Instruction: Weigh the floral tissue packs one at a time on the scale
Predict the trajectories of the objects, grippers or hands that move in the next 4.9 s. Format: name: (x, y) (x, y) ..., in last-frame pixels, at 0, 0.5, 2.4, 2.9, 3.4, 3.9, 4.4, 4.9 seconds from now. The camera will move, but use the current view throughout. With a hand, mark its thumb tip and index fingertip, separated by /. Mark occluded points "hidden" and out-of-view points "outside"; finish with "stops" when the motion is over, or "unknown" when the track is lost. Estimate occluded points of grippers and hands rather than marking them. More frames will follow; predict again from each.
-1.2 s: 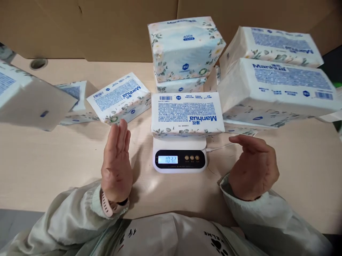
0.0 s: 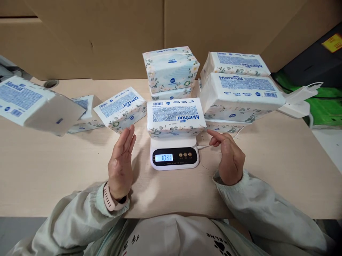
floral tissue pack: (170, 69) (170, 69) (174, 107) (171, 117) stops
left hand: (115, 157)/(128, 130) (139, 147)/(145, 119) (139, 139)/(148, 100) (133, 146)/(129, 120) (128, 146)/(134, 121) (127, 148)/(137, 123) (124, 147)/(136, 123) (121, 146)/(136, 125)
right hand: (224, 140)/(207, 130) (211, 138)/(198, 131) (208, 139)/(213, 94) (215, 159)/(226, 137) (234, 156)/(235, 134) (236, 157)/(242, 133) (239, 155)/(240, 131) (234, 154)/(236, 131)

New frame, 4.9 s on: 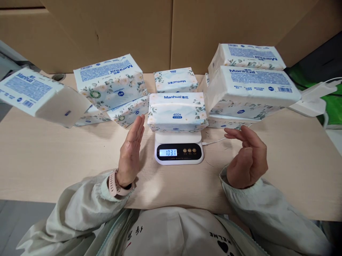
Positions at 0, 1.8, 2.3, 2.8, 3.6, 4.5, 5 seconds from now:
floral tissue pack: (177, 112) (99, 144) (98, 141) stops
floral tissue pack: (176, 80) (176, 80) (179, 88) (178, 62) (180, 116) stops
left hand: (126, 139)/(141, 118) (87, 170)/(84, 150) (169, 80)/(155, 63) (165, 88)/(168, 76) (144, 154)/(133, 122) (136, 151)/(141, 122) (137, 152)/(143, 122)
right hand: (241, 150)/(244, 127) (108, 171)/(118, 134) (187, 73)/(195, 60) (195, 69)/(207, 42) unknown

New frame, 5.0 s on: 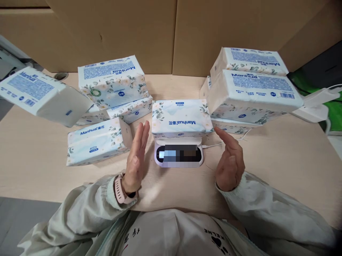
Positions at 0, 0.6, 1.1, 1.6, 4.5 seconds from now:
floral tissue pack: (181, 118) (181, 119) (57, 141) (62, 145) (121, 77)
left hand: (137, 154)/(144, 124) (144, 147)/(151, 115) (53, 213)/(5, 167) unknown

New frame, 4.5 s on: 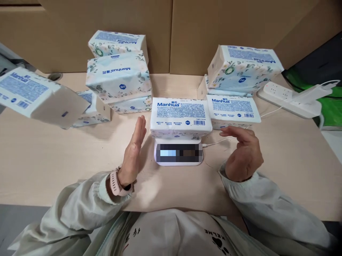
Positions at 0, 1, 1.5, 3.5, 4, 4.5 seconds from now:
left hand: (132, 143)/(141, 118) (127, 139)/(141, 118) (127, 138)/(143, 121) (99, 148)/(58, 139) unknown
right hand: (242, 147)/(230, 126) (234, 144)/(215, 142) (233, 143)/(213, 142) (138, 168)/(127, 144) (271, 112)/(257, 104) unknown

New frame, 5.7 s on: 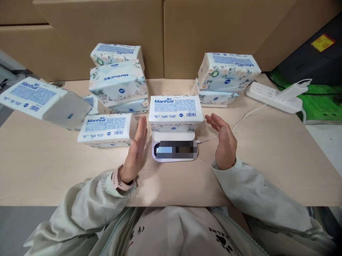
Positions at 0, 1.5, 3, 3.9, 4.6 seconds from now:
floral tissue pack: (176, 112) (170, 107) (92, 114) stops
floral tissue pack: (229, 71) (229, 71) (192, 87) (88, 166) (88, 166)
left hand: (131, 138)/(147, 116) (141, 144)/(144, 107) unknown
right hand: (221, 127)/(211, 114) (191, 141)/(187, 114) (225, 113)/(214, 81) (211, 145)/(216, 120) (212, 144)/(212, 121)

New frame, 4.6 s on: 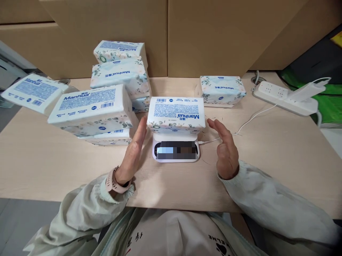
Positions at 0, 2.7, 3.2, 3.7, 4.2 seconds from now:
floral tissue pack: (222, 91) hidden (178, 114) stops

